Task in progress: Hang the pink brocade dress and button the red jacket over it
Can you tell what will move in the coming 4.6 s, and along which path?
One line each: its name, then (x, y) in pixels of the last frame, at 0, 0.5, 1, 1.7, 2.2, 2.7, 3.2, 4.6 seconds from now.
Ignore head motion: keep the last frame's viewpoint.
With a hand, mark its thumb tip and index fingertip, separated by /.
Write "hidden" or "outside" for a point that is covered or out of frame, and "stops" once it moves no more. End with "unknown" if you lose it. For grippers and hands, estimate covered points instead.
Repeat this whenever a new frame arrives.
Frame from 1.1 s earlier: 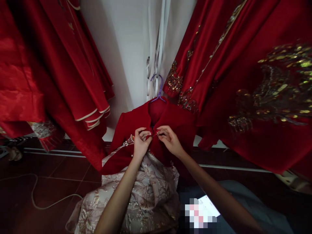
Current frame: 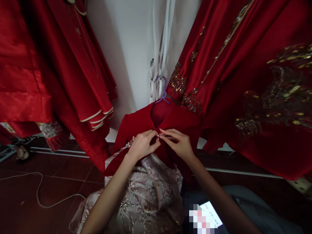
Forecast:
red jacket with jeweled buttons: (156, 130) (156, 130) (156, 132) (158, 136) (158, 140) (160, 141) (158, 138) (156, 142)
left hand: (158, 140)/(159, 139) (158, 138)/(159, 140) (161, 139)/(162, 134) (125, 158)/(127, 150) (163, 173)/(167, 169) (142, 146)/(139, 142) (143, 146)/(141, 141) (150, 163)/(152, 161)
right hand: (163, 138)/(161, 130) (163, 137)/(160, 127) (159, 156)/(160, 136) (189, 147)/(186, 142) (167, 145)/(167, 144) (147, 146)/(145, 142) (149, 144)/(148, 141) (162, 166)/(164, 164)

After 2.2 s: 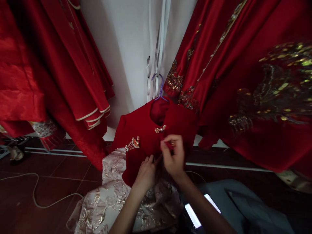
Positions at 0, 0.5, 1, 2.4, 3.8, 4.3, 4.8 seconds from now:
left hand: (159, 170)/(164, 165) (139, 144)/(136, 139) (140, 143)/(138, 139) (147, 161)/(150, 158) (147, 161)/(148, 161) (148, 162)/(149, 161) (146, 160)/(148, 159)
right hand: (163, 142)/(163, 141) (144, 144)/(142, 140) (146, 142)/(145, 138) (159, 162)/(161, 161) (151, 159)/(153, 159) (152, 157)/(154, 156) (152, 158)/(151, 155)

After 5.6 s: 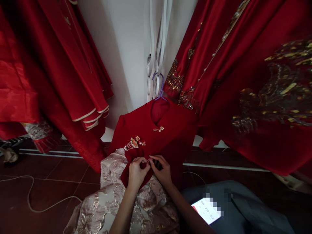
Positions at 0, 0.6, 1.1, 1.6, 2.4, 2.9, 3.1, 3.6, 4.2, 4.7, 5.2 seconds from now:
left hand: (147, 164)/(148, 163) (146, 164)/(145, 158) (146, 164)/(146, 162) (148, 162)/(146, 161) (141, 151)/(142, 148) (142, 144)/(141, 141) (142, 144)/(141, 141) (159, 136)/(159, 133) (162, 130)/(159, 128) (163, 130)/(161, 129) (157, 127)/(153, 126)
right hand: (152, 162)/(150, 157) (155, 162)/(155, 158) (156, 160)/(156, 159) (155, 161)/(154, 160) (156, 163)/(156, 159) (157, 163)/(157, 160) (156, 164)/(158, 161) (156, 165)/(158, 161) (155, 165)/(159, 165) (157, 167)/(162, 163) (170, 118)/(168, 111)

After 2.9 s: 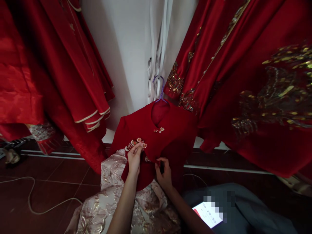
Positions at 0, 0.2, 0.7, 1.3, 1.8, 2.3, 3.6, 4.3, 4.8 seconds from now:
pink brocade dress: (142, 208) (142, 208) (142, 208) (142, 208) (142, 208) (142, 208) (157, 179) stops
red jacket with jeweled buttons: (154, 143) (154, 143) (157, 144) (157, 144) (158, 144) (161, 144) (132, 158) stops
left hand: (142, 146)/(141, 143) (142, 145)/(142, 143) (159, 137)/(159, 135) (162, 132)/(159, 129) (163, 131)/(162, 131) (157, 128)/(153, 127) (134, 119)/(133, 122) (138, 141)/(136, 142) (155, 141)/(157, 142)
right hand: (158, 164)/(158, 161) (157, 165)/(158, 162) (157, 167)/(158, 162) (156, 167)/(159, 166) (157, 168)/(162, 165) (171, 120)/(168, 113) (196, 119)/(189, 118) (195, 144)/(192, 143) (218, 123)/(217, 122)

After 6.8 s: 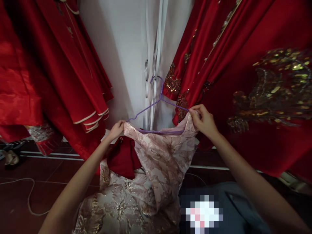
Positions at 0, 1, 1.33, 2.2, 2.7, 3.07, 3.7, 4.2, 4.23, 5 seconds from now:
red jacket with jeweled buttons: (123, 159) (123, 159) (123, 159) (123, 159) (123, 159) (123, 159) (124, 158) (130, 147) (132, 146) (146, 152)
left hand: (128, 125)/(129, 124) (128, 127)/(129, 124) (123, 128)/(124, 128) (123, 126)/(124, 126) (123, 124)/(124, 123) (124, 117)/(127, 117) (126, 137)/(125, 136) (126, 106)/(125, 110) (128, 104)/(127, 108) (136, 111)/(134, 114)
right hand: (191, 111)/(190, 111) (190, 112)/(189, 111) (190, 111)/(189, 111) (191, 111)/(190, 111) (190, 111)/(190, 111) (188, 113)/(187, 113) (188, 113)/(188, 113) (188, 114)/(188, 113) (188, 114)/(188, 114) (157, 123)/(156, 126)

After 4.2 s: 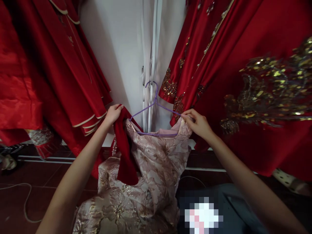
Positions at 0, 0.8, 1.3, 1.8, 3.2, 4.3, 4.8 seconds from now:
pink brocade dress: (150, 181) (140, 196) stops
red jacket with jeweled buttons: (125, 147) (132, 151) (132, 148) (134, 141) (148, 141) stops
left hand: (126, 107)/(125, 111) (133, 114)/(132, 117) (134, 116)/(133, 119) (134, 117)/(134, 120) (149, 140)/(151, 133) (148, 140)/(149, 140) (151, 146)/(154, 139)
right hand: (182, 117)/(183, 116) (153, 125)/(153, 128) (156, 123)/(157, 115) (203, 114)/(200, 111) (152, 139)/(153, 136) (151, 139)/(150, 130) (154, 150)/(160, 131)

